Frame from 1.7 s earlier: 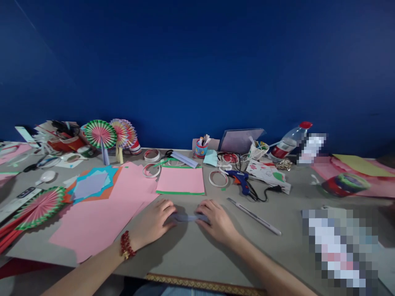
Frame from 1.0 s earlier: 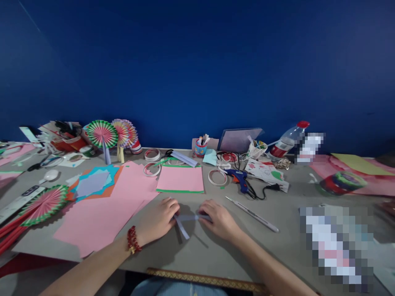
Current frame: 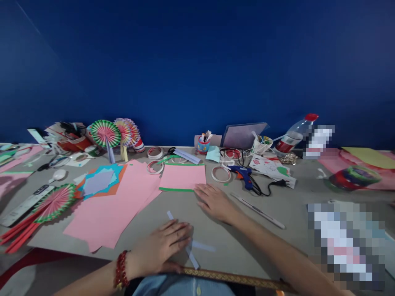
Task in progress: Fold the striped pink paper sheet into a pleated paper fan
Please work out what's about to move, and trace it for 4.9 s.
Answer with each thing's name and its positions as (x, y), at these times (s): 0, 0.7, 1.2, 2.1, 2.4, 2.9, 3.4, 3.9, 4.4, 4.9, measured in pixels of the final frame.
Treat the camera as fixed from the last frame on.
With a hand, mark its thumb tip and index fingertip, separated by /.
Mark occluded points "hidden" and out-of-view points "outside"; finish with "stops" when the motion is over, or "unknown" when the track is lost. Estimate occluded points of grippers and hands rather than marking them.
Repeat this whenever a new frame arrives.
lavender paper strips: (190, 247) (190, 266) (200, 257) (196, 227) (180, 175) (192, 171) (184, 172) stops
pink paper sheet with green stripes: (183, 177) (183, 177) (183, 177) (187, 183) (196, 208) (195, 212) (196, 212) (197, 212) (197, 216) (197, 216)
left hand: (180, 276)/(193, 241) (184, 267)/(195, 254) (193, 251)/(193, 253) (183, 230)/(188, 226) (171, 181)/(170, 179) (185, 171)/(188, 172) (189, 218)/(188, 219) (185, 228)/(189, 220) (186, 230)/(188, 226) (182, 210)/(184, 212)
right hand: (199, 202)/(193, 190) (201, 204)/(195, 192) (201, 204)/(195, 193) (205, 211)/(198, 199) (221, 241)/(212, 227) (221, 241)/(213, 235) (221, 241)/(213, 236) (234, 246)/(221, 231) (219, 220)/(213, 215) (218, 193)/(214, 192)

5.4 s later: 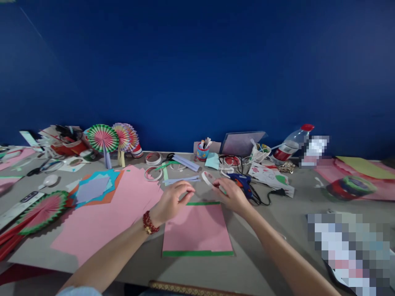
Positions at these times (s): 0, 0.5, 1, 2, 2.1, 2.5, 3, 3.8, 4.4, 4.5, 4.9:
roll of white double-sided tape: (210, 180) (205, 179) (214, 183) (228, 199) (228, 200) (227, 199) (229, 198) (227, 198) stops
left hand: (191, 193)/(194, 193) (198, 188)/(197, 190) (182, 185)/(180, 188) (171, 200)/(168, 204) (170, 201)/(167, 204) (168, 201)/(167, 205) (165, 203)/(167, 206) stops
right hand: (215, 187)/(213, 187) (204, 192)/(201, 191) (214, 191)/(215, 193) (225, 201)/(222, 203) (225, 202)/(221, 203) (223, 203)/(220, 204) (224, 205)/(221, 206) (221, 207)/(219, 211) (217, 203)/(217, 207) stops

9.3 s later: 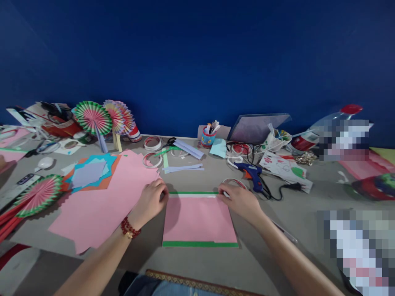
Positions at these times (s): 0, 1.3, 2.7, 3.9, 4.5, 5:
roll of white double-sided tape: (234, 187) (234, 187) (240, 188) (242, 190) (243, 195) (246, 199)
left hand: (164, 193)/(167, 195) (194, 233)/(198, 199) (217, 234)/(218, 203) (224, 238)/(223, 204) (228, 243)/(225, 206) (230, 243)/(224, 205)
right hand: (222, 194)/(221, 196) (222, 194)/(222, 194) (229, 195)/(226, 195) (231, 198)/(227, 198) (232, 201)/(229, 202) (231, 202)/(228, 201)

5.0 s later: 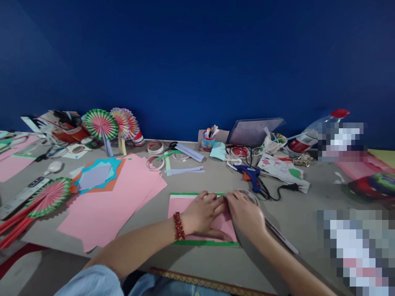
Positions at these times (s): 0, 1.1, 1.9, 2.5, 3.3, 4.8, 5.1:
roll of white double-sided tape: (246, 200) (260, 193) (231, 225) (251, 233) (249, 231) (252, 228) (253, 227)
left hand: (231, 241)/(225, 205) (228, 241)/(228, 204) (213, 212)/(207, 216) (171, 222)/(168, 229) (166, 227)/(166, 234) stops
right hand: (231, 202)/(228, 202) (259, 205)/(251, 198) (231, 223)/(223, 207) (248, 239)/(243, 234) (250, 244)/(238, 245) (251, 241)/(246, 244) (252, 243)/(245, 244)

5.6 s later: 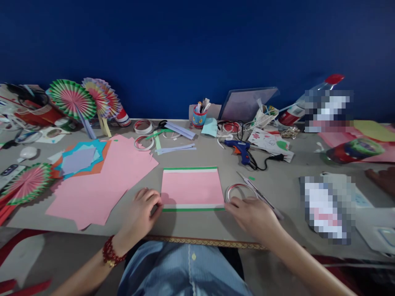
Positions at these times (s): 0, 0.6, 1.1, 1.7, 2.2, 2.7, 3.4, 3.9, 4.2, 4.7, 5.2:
left hand: (160, 203)/(159, 207) (159, 204)/(159, 207) (160, 203)/(160, 207) (160, 203)/(160, 207) (160, 203)/(159, 207) (160, 203)/(159, 207) (158, 203)/(158, 206) (155, 203)/(157, 202) (160, 204)/(166, 193) (175, 235)/(173, 197) (174, 250)/(181, 203)
right hand: (237, 206)/(231, 208) (238, 205)/(232, 207) (237, 201)/(232, 203) (240, 201)/(224, 198) stops

